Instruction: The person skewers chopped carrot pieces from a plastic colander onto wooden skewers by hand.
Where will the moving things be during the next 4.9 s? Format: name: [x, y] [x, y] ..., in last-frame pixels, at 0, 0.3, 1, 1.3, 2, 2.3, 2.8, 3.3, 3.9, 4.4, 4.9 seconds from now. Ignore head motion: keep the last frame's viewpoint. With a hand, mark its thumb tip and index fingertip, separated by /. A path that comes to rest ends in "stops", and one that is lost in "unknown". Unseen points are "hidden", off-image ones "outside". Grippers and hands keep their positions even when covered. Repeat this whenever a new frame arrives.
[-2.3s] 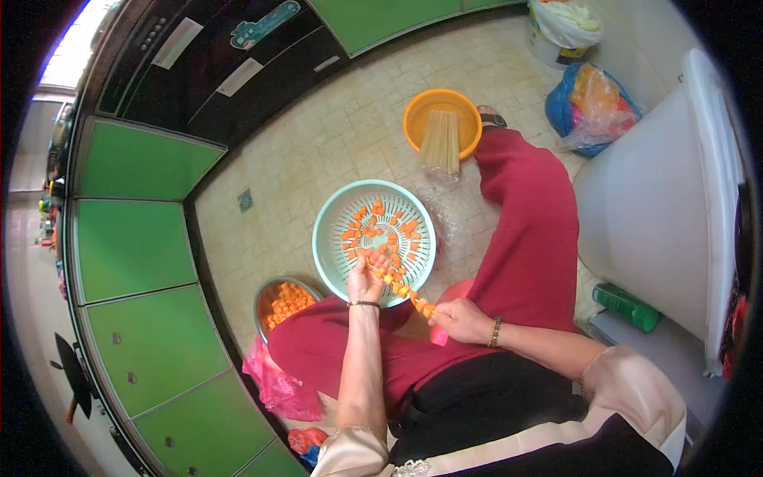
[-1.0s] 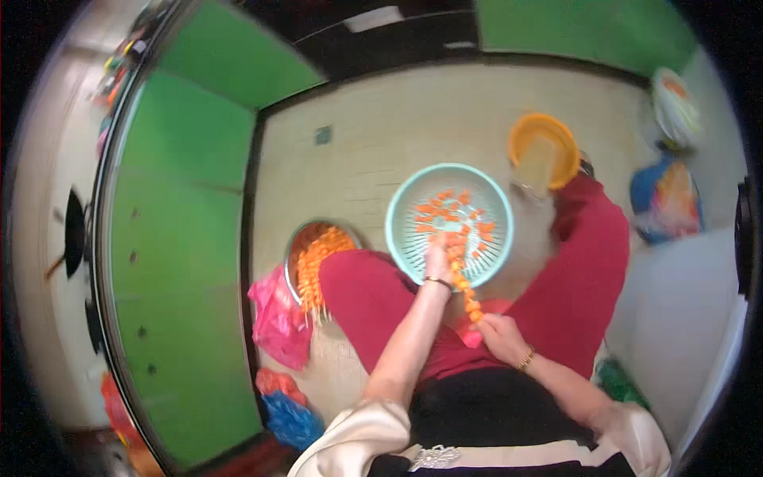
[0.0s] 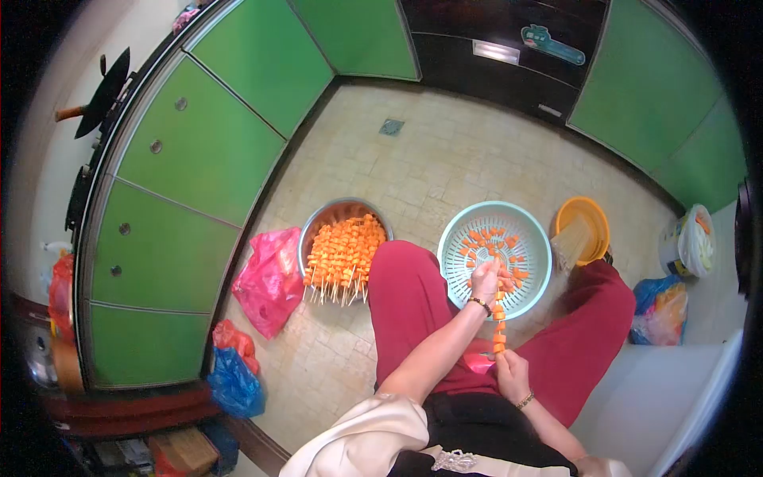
wooden skewer loaded with carrot pieces: [500, 320] [501, 321] [509, 305] [510, 306] [541, 296] [514, 305] [503, 311] stops
left hand: [497, 258]/[503, 265] [499, 258]/[505, 267] [492, 257]/[503, 259] [497, 258]/[502, 260] [510, 268]/[505, 265] [498, 256]/[498, 260] [486, 260]/[492, 262] stops
right hand: [500, 356]/[493, 360] [501, 355]/[496, 360] [514, 343]/[507, 346] [518, 341]/[509, 346] [534, 328]/[524, 331] [526, 337]/[516, 342] [519, 357]/[510, 363] stops

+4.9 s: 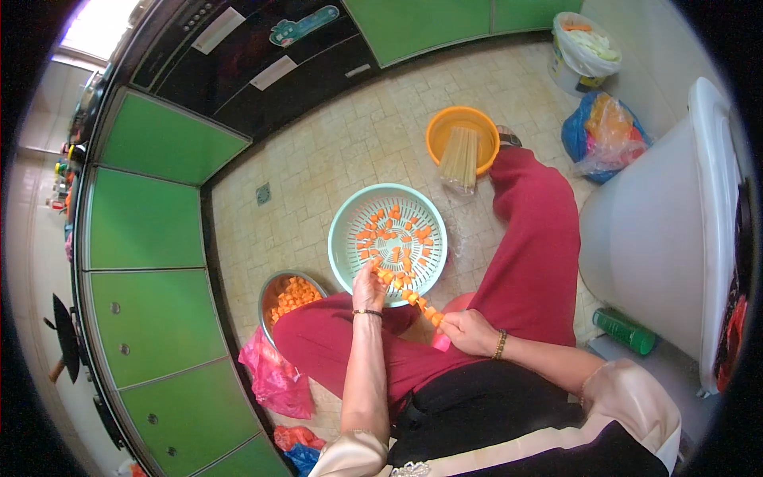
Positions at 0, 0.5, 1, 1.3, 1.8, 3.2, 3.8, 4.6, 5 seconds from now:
wooden skewer loaded with carrot pieces: [409, 296] [411, 297] [412, 298] [414, 299] [414, 297] [155, 274] [268, 336] [237, 347] hidden
orange carrot piece: [377, 266] [377, 265] [378, 267] [380, 267] [381, 267] [156, 201] hidden hidden hidden
left hand: [369, 261]/[376, 261] [371, 261]/[376, 264] [373, 264]/[379, 261] [375, 264]/[382, 261] [376, 264]/[383, 265] [195, 242]/[212, 228] [289, 342]/[293, 350] [232, 291]/[231, 287] [360, 231]/[358, 220]
right hand: [443, 325]/[445, 331] [443, 326]/[445, 333] [442, 328]/[444, 333] [443, 327]/[444, 333] [443, 328]/[444, 334] [442, 304]/[441, 310] [436, 311]/[441, 319] [437, 245]/[442, 251] [457, 202]/[460, 200]

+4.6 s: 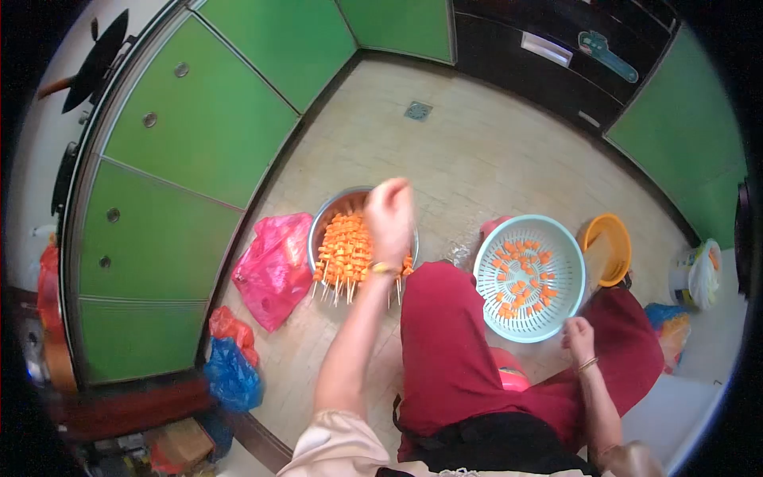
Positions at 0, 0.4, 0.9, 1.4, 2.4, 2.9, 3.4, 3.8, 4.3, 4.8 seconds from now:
wooden skewer: hidden hidden hidden [599, 274] [597, 309] [572, 364] [587, 361] [589, 361] [573, 380] [558, 392]
orange carrot piece: hidden hidden hidden hidden hidden hidden hidden hidden [555, 304] [547, 321]
left hand: [409, 195]/[408, 188] [568, 271]/[568, 259] [581, 245]/[575, 236] [581, 244]/[576, 239] [566, 333]/[561, 336] [556, 356]/[558, 354] [551, 294]/[553, 289] [558, 295]/[557, 290] [553, 306]/[556, 303] [543, 320]/[549, 319]
right hand: [569, 321]/[566, 326] [594, 300]/[593, 299] [601, 291]/[600, 293] [593, 289]/[590, 293] [565, 367]/[564, 363] [587, 380]/[587, 376] [587, 365]/[583, 362] [589, 363]/[585, 359] [574, 383]/[569, 375] [559, 392]/[553, 385]

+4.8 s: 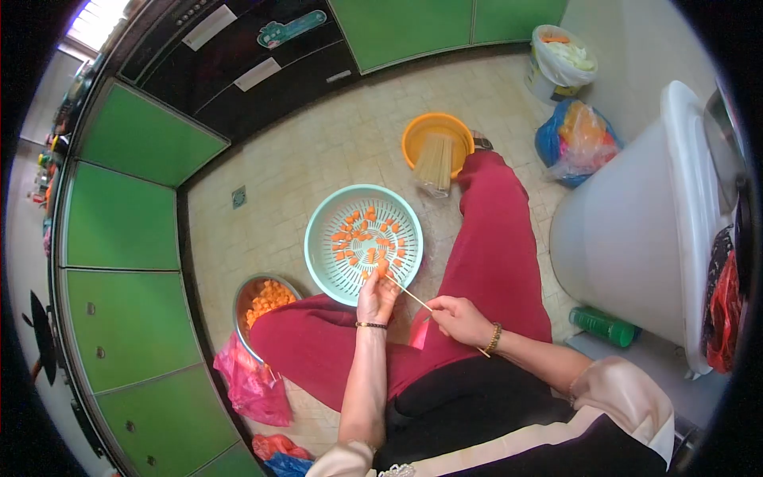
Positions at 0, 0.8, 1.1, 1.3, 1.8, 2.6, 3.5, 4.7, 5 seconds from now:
orange carrot piece: [383, 266] [383, 272] [382, 273] [380, 274] [376, 271] [374, 279] [373, 278] [382, 271] [387, 271]

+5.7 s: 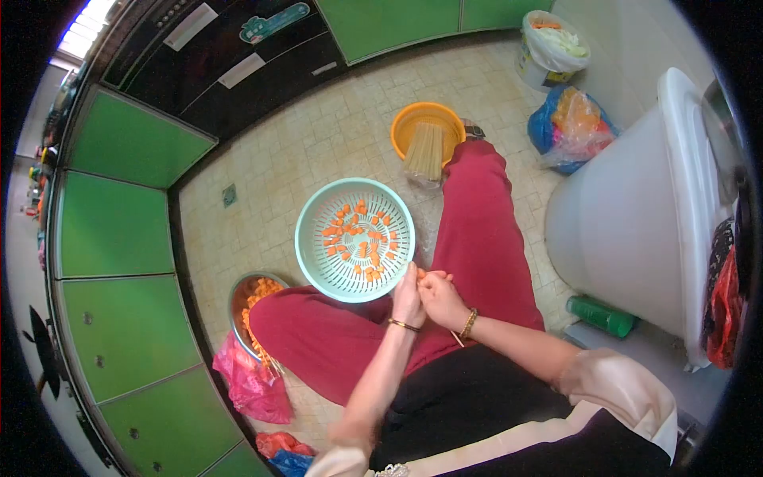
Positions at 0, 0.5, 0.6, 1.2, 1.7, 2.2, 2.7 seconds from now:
wooden skewer: [420, 291] [405, 295] [405, 292] [406, 292] [405, 289] [410, 269] [407, 262]
orange carrot piece: [420, 274] [387, 276] [390, 275] [392, 280] [401, 284] [416, 276] [420, 278]
left hand: [402, 263]/[417, 273] [375, 266]/[394, 272] [377, 267]/[395, 273] [385, 272]/[405, 277] [395, 273]/[417, 275] [386, 260]/[404, 262] [380, 251]/[368, 255]
right hand: [418, 290]/[419, 292] [410, 304]/[412, 309] [411, 302]/[412, 307] [413, 299]/[418, 305] [416, 295]/[417, 300] [422, 282]/[422, 287] [426, 281]/[426, 287]

